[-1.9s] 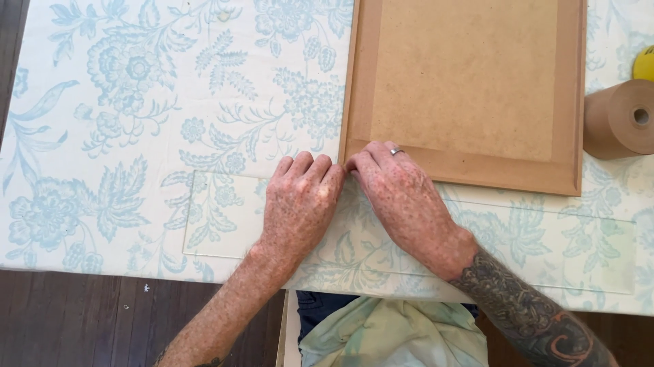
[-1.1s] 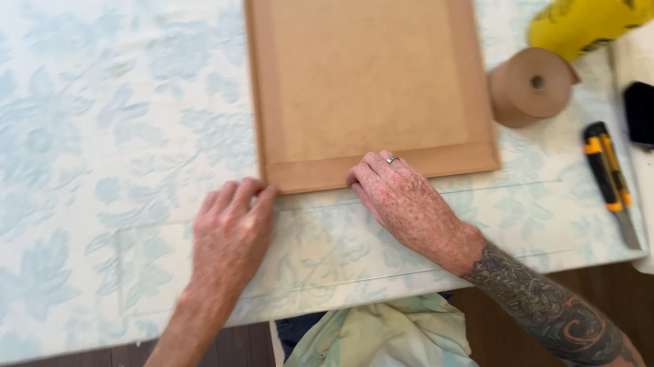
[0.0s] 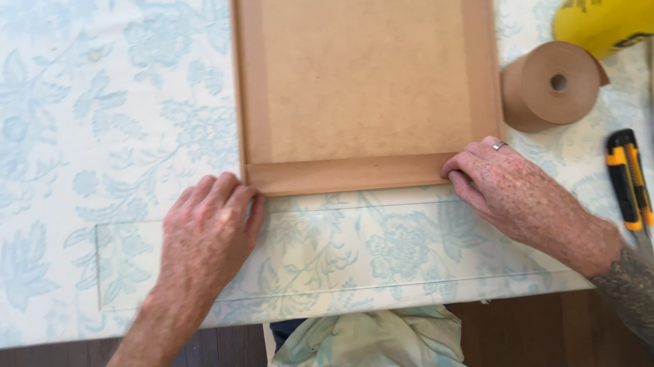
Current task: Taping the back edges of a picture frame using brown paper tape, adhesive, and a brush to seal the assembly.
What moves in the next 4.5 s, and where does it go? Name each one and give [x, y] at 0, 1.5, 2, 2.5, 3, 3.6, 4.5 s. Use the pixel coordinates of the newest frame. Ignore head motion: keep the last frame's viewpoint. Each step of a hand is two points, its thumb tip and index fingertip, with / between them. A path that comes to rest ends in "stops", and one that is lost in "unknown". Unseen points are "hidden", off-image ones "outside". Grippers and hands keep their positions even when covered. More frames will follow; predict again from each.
dark navy cloth: outside outside outside outside outside outside [626, 62]
left hand: [261, 198]/[249, 200] [256, 198]/[246, 195] [251, 193]/[240, 212] [234, 202]/[243, 205] [240, 200]/[246, 208] [248, 197]/[249, 198] [342, 246]/[313, 202]
right hand: [450, 181]/[449, 178] [446, 183]/[445, 176] [487, 182]/[498, 180] [436, 198]/[435, 178] [298, 202]/[298, 193] [361, 197]/[351, 186] [534, 108]/[512, 110]

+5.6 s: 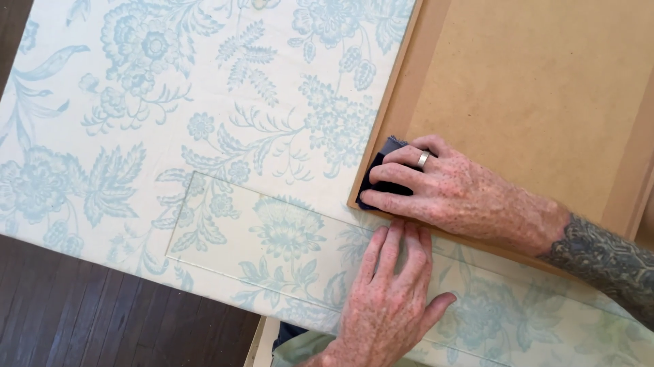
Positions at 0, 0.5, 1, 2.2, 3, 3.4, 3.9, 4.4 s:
dark navy cloth: [384, 175] [386, 152] [375, 170] [619, 257] [628, 234] [631, 232] outside [579, 240]
right hand: [388, 204]/[366, 196] [403, 193]/[373, 173] [384, 195]/[361, 190] [621, 285]/[583, 278] [652, 289]/[606, 266] [633, 279]/[612, 272] outside/[618, 249] [570, 267]/[544, 258]

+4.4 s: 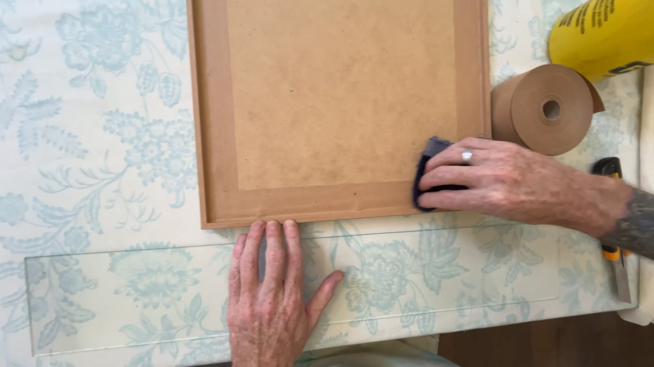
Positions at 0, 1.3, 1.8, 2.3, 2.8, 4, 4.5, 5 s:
dark navy cloth: [430, 174] [460, 173] [493, 197] [326, 216] [271, 220] [197, 155] [217, 132] [198, 177]
left hand: [343, 269]/[290, 225] [343, 279]/[286, 224] [332, 274]/[287, 225] [332, 272]/[283, 225] [192, 249]/[193, 200] [182, 248]/[174, 246] [182, 257]/[182, 238] [177, 253]/[189, 246]
right hand: [447, 199]/[420, 200] [488, 190]/[453, 201] [501, 215]/[482, 205] [334, 225]/[320, 219] [266, 229]/[264, 222] [218, 175]/[192, 178] [246, 169]/[210, 170] [204, 218]/[188, 218]

